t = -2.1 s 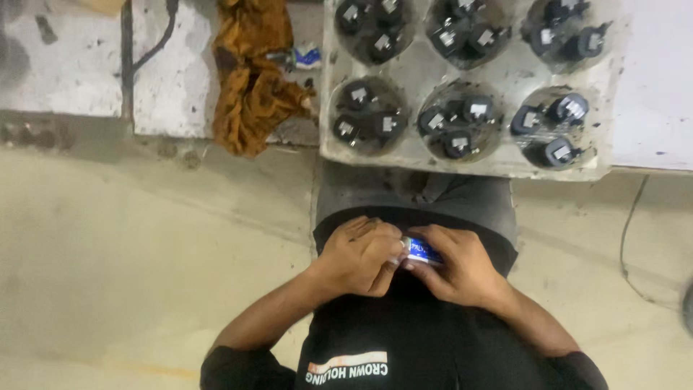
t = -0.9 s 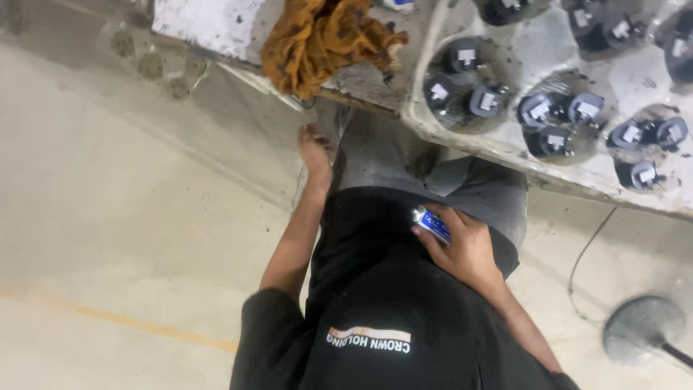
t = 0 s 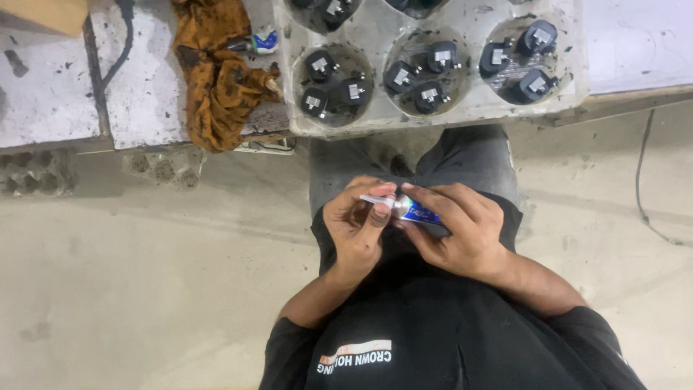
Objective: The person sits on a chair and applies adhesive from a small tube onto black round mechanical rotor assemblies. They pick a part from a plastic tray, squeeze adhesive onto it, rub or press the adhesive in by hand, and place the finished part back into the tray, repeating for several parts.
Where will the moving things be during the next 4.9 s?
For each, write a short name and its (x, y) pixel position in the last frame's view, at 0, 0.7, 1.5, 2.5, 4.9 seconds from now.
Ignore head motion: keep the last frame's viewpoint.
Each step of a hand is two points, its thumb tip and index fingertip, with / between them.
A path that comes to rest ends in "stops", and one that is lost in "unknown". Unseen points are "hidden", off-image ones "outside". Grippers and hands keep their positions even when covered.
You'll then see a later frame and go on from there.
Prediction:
full blue and white adhesive tube: (418, 211) (387, 236) (381, 233) (365, 218) (112, 76)
white plastic nozzle: (376, 200) (359, 212) (356, 210) (336, 213) (98, 35)
left hand: (386, 206)/(385, 189) (384, 224)/(376, 202) (379, 214)/(375, 192) (361, 218)/(335, 188) (133, 61)/(81, 19)
right hand: (401, 218)/(409, 185) (395, 236)/(380, 231) (394, 233)/(378, 227) (389, 225)/(390, 217) unknown

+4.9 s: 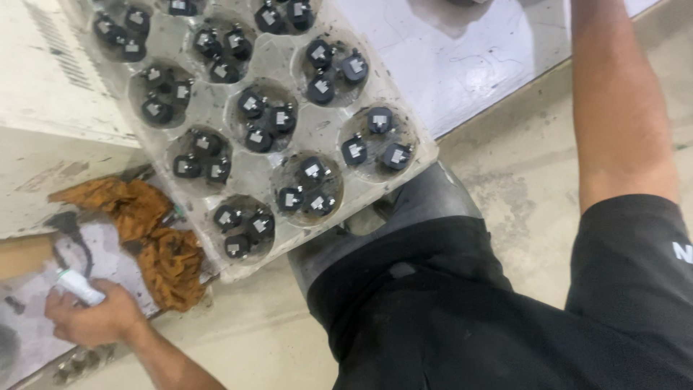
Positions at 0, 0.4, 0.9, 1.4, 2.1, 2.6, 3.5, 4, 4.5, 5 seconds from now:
white plastic nozzle: (57, 263) (50, 269) (45, 273) stops
crumpled adhesive tube with dark nozzle: (179, 213) (179, 213) (179, 213) (179, 213) hidden hidden hidden hidden hidden (146, 299)
stained orange rag: (149, 236) (149, 236) (149, 236) (149, 236) (156, 251) (145, 254) (146, 266) (143, 265) (153, 260) (160, 290)
left hand: (85, 278)/(31, 274) (74, 279)/(20, 280) (42, 286)/outside (82, 259)/(22, 261) (93, 221)/(88, 211) (59, 272)/(35, 263) (110, 290)/(98, 274) (143, 282)/(103, 273) (136, 306)/(120, 304) (142, 314)/(110, 322)

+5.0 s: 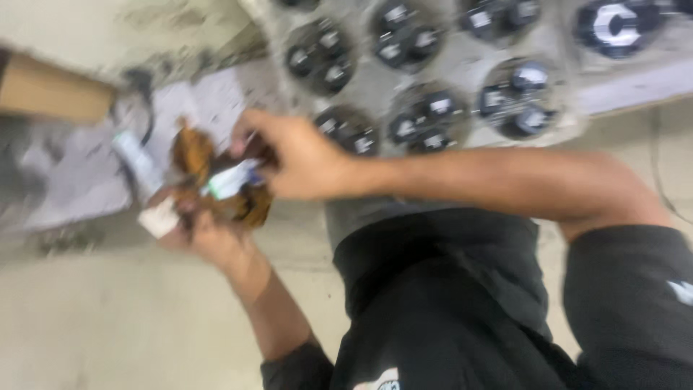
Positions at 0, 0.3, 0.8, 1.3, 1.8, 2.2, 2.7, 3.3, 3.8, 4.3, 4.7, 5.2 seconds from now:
crumpled adhesive tube with dark nozzle: (233, 179) (254, 179) (258, 189) (269, 188) (275, 195) (280, 198) (283, 201) (289, 198) (291, 231) (301, 238) (299, 228) (316, 239)
stained orange rag: (217, 184) (228, 173) (241, 177) (245, 175) (250, 180) (252, 181) (253, 185) (259, 183) (277, 197) (262, 221) (270, 219) (278, 213)
left hand: (204, 198)/(173, 194) (209, 183)/(200, 186) (218, 191)/(205, 191) (226, 187)/(218, 191) (227, 188)/(215, 192) (229, 193)/(218, 195) (234, 203)/(220, 201) (241, 196)/(231, 196) (239, 229)/(228, 220) (264, 267)/(245, 261) (270, 266)/(255, 264) (267, 253)/(255, 255)
right hand: (255, 168)/(240, 142) (271, 190)/(249, 162) (265, 202)/(262, 187) (270, 209)/(262, 194) (273, 192)/(275, 201) (309, 200)/(307, 190) (302, 212)/(297, 212) (306, 218)/(298, 179) (326, 227)/(319, 229) (331, 253)/(293, 212) (322, 237)/(302, 219) (313, 252)/(300, 229)

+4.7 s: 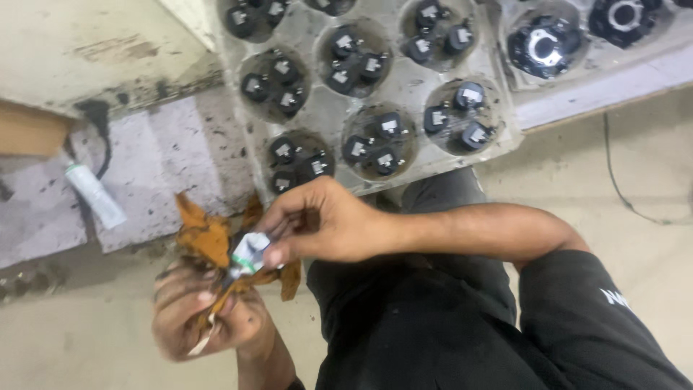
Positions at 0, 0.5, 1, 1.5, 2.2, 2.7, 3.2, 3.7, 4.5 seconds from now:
crumpled adhesive tube with dark nozzle: (250, 253) (261, 265) (266, 275) (279, 267) (319, 238) (426, 204) (586, 177) (613, 173) (517, 234)
stained orange rag: (217, 247) (230, 240) (234, 246) (243, 235) (176, 208) (107, 140) (163, 141) stops
black round rotor assembly: (544, 47) (544, 47) (544, 47) (544, 47) (544, 47) (544, 47) (544, 47) (546, 58) (450, 176)
left hand: (220, 294)/(207, 293) (220, 281)/(210, 284) (229, 289)/(211, 290) (232, 265)/(202, 285) (102, 221)/(49, 210) (125, 148)/(89, 125) (385, 112)/(389, 87) (555, 83)/(528, 62) (422, 201)/(428, 144)
right hand: (276, 260)/(256, 243) (265, 277)/(248, 255) (283, 278)/(265, 265) (280, 279)/(265, 257) (325, 257)/(313, 226) (431, 224)/(426, 191) (589, 192)/(592, 167) (615, 186)/(618, 157) (499, 247)/(531, 233)

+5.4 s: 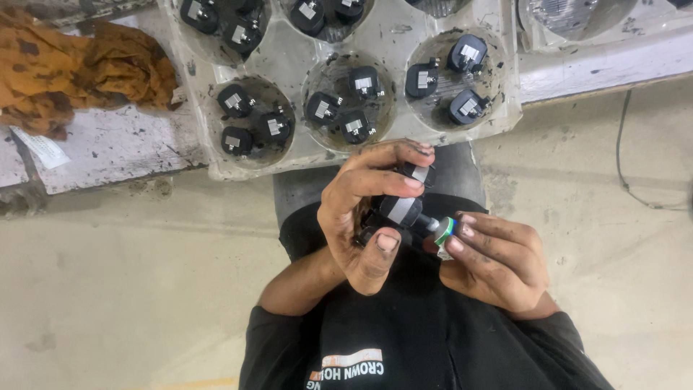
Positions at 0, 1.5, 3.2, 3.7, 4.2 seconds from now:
crumpled adhesive tube with dark nozzle: (445, 234) (464, 229) (582, 210) (583, 194) (580, 191)
black round rotor assembly: (396, 206) (395, 181) hidden (568, 1) (568, 1)
left hand: (394, 233)/(410, 178) (342, 173)/(380, 139) unknown
right hand: (446, 239)/(451, 238) (458, 225)/(477, 234) (569, 217)/(605, 216) (572, 203)/(604, 201) (576, 206)/(608, 186)

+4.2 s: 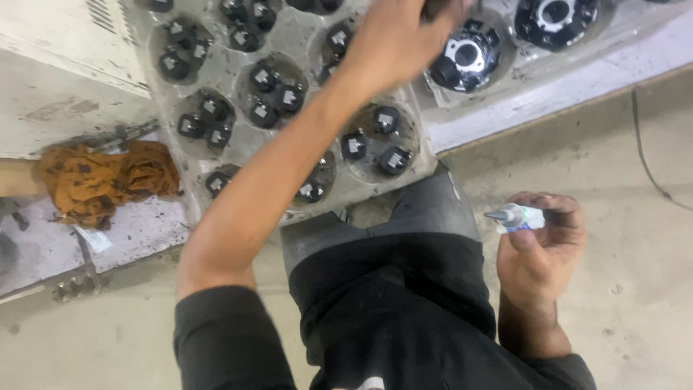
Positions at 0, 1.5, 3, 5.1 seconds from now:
crumpled adhesive tube with dark nozzle: (519, 218) (405, 267) (422, 264) (542, 191)
black round rotor assembly: (439, 9) (335, 239) (348, 233) hidden
left hand: (466, 13)/(443, 14) (314, 257)/(340, 227) (304, 225)/(336, 195) unknown
right hand: (516, 232)/(543, 210) (404, 280)/(408, 282) (416, 264)/(431, 276) (558, 197)/(560, 183)

